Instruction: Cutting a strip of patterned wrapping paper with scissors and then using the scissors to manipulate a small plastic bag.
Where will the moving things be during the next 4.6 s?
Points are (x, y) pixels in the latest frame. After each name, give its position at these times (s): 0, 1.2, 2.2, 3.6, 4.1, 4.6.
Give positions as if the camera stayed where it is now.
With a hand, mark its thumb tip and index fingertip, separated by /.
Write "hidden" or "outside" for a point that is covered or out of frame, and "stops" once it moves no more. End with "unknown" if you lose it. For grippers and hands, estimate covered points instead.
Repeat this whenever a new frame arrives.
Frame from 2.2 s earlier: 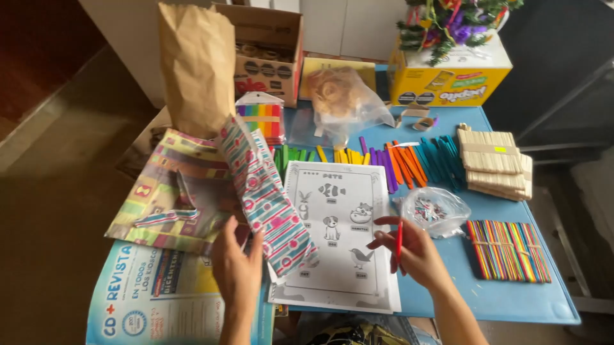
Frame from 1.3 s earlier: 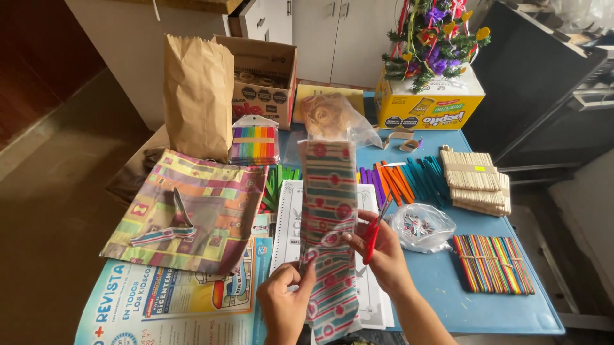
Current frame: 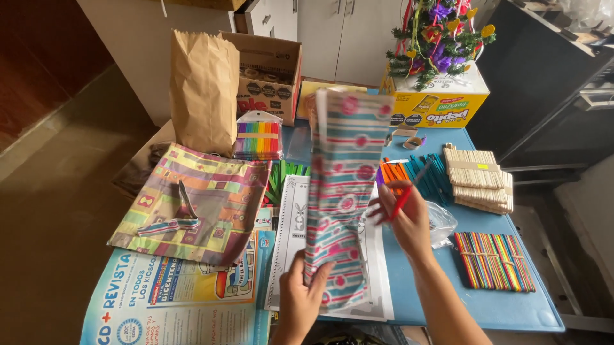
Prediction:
red-handled scissors: (407, 194) (367, 308) (364, 303) (376, 306) (376, 293) (376, 293)
pink and teal patterned wrapping paper: (343, 199) (315, 179) (301, 184) (340, 198) (332, 235) (330, 203)
left hand: (328, 266)/(324, 256) (333, 260)/(300, 243) (324, 257)/(302, 240) (347, 274)/(332, 253) (325, 239)/(322, 223) (323, 225)/(311, 207)
right hand: (383, 188)/(384, 191) (349, 322)/(354, 328) (344, 314)/(356, 331) (353, 299)/(359, 321) (378, 302)/(377, 316) (363, 300)/(365, 314)

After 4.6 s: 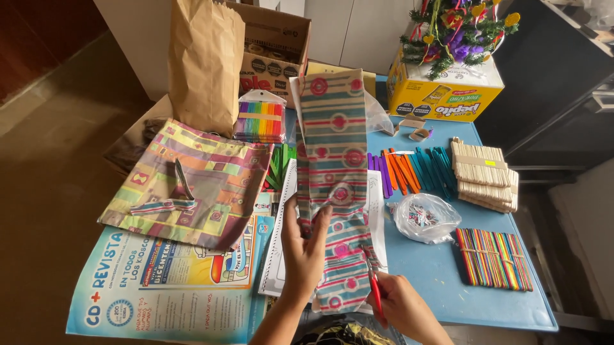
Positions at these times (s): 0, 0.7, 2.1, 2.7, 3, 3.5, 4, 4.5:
red-handled scissors: (374, 286) (380, 295) (386, 302) (380, 286) (386, 300) (387, 301) (390, 297) (393, 288)
pink and teal patterned wrapping paper: (336, 192) (336, 191) (368, 221) (357, 225) (357, 225) (365, 231) (370, 236) (374, 240)
left hand: (328, 214)/(316, 195) (349, 231)/(330, 192) (370, 265)/(364, 216) (352, 234)/(358, 217) (355, 231)/(358, 201) (372, 243)/(370, 211) (378, 251)/(376, 217) (381, 256)/(382, 224)
right hand: (361, 292)/(362, 306) (354, 299)/(342, 296) (357, 292)/(347, 290) (370, 297)/(359, 305) (357, 293)/(348, 296) (357, 292)/(347, 291) (361, 286)/(350, 284) (370, 279)/(360, 284)

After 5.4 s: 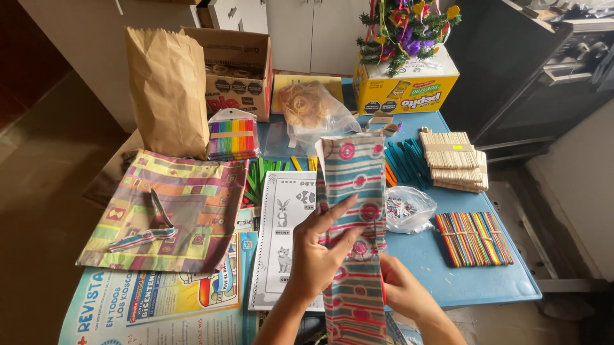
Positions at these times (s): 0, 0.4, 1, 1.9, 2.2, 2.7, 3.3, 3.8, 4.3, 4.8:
red-handled scissors: (384, 283) (382, 281) (380, 277) hidden hidden hidden (388, 243) (392, 231) (391, 224) (379, 215)
pink and teal patterned wrapping paper: (355, 244) (355, 247) (349, 248) (357, 246) (358, 250) (361, 254) (362, 256) (363, 256) (361, 255) (351, 254)
left hand: (361, 230)/(354, 196) (363, 235)/(354, 199) (352, 228)/(346, 193) (363, 224)/(350, 176) (366, 229)/(349, 180) (369, 236)/(351, 186) (373, 244)/(359, 191) (372, 192)/(364, 123) (380, 173)/(370, 181) (362, 174)/(369, 173)
right hand: (355, 280)/(347, 278) (350, 276)/(346, 282) (350, 273)/(352, 286) (350, 259)/(344, 261) (350, 260)/(343, 266) (354, 254)/(346, 259) (363, 244)/(351, 242) (369, 238)/(359, 249) (364, 240)/(361, 248) (350, 227)/(352, 231)

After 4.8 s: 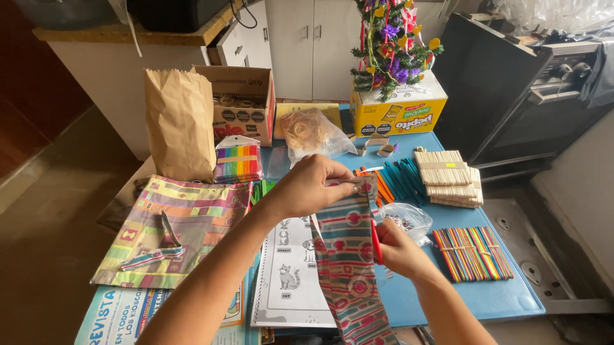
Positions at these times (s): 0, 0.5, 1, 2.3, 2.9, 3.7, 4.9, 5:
red-handled scissors: (373, 228) (362, 225) (354, 228) (370, 172) (435, 173) (456, 203) (420, 253) (418, 253)
pink and teal patterned wrapping paper: (348, 265) (342, 268) (336, 272) (277, 254) (248, 237) stops
thin strip of patterned paper: (386, 259) (382, 263) (385, 270) (344, 194) (365, 207) (402, 206) (333, 259) (333, 261)
left hand: (354, 189)/(361, 189) (348, 199)/(349, 190) (351, 195)/(347, 193) (287, 157)/(282, 146) (390, 196)/(399, 192) (406, 205)/(411, 204) (394, 227)/(388, 241) (395, 227)/(388, 241)
right hand: (347, 239)/(349, 244) (336, 233)/(333, 239) (326, 233)/(333, 242) (333, 184)/(337, 178) (385, 182)/(398, 179) (417, 201)/(422, 198) (407, 257)/(419, 276) (407, 258)/(420, 278)

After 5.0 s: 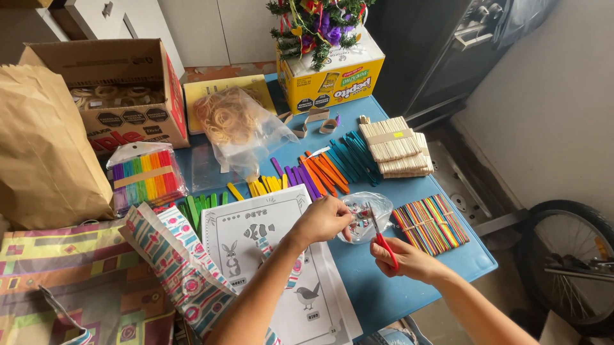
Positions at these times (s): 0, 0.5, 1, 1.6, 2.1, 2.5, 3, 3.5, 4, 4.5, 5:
red-handled scissors: (381, 239) (378, 247) (382, 241) (380, 244) (378, 243) (378, 241) (379, 249) (379, 242) (395, 216) (390, 239) (376, 242)
left hand: (353, 217)/(349, 234) (352, 209)/(349, 231) (353, 213)/(351, 232) (357, 214)/(355, 233) (356, 214)/(354, 235) (358, 218)/(354, 236) (355, 210)/(356, 230) (359, 218)/(358, 235) (364, 226)/(368, 230) (350, 212)/(355, 216) (360, 218)/(356, 232)
right hand: (371, 247)/(386, 263) (372, 258)/(377, 269) (373, 250)/(384, 265) (369, 254)/(377, 267) (368, 252)/(379, 267) (368, 253)/(378, 265) (369, 260)/(374, 270) (366, 252)/(379, 264) (372, 223)/(369, 223) (370, 248)/(373, 252) (363, 253)/(378, 265)

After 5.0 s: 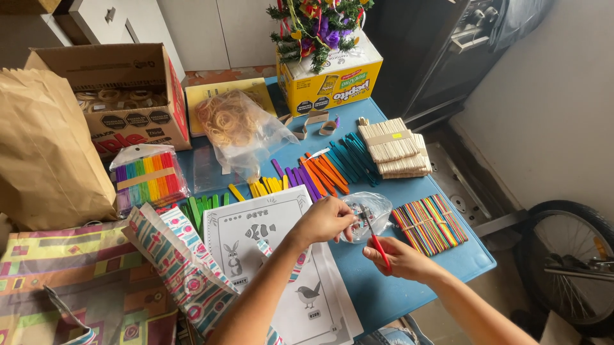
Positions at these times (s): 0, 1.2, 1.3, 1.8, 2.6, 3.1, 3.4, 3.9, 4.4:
red-handled scissors: (375, 241) (393, 214) (391, 215) (393, 220) (378, 242) (378, 245) (378, 241) (376, 246) (394, 219)
right hand: (363, 251)/(378, 264) (371, 221)/(366, 221) (369, 221)/(364, 223) (372, 229)/(371, 235) (367, 255)/(383, 266) (367, 258)/(375, 268) (366, 254)/(383, 266) (366, 257)/(377, 269) (372, 225)/(369, 230)

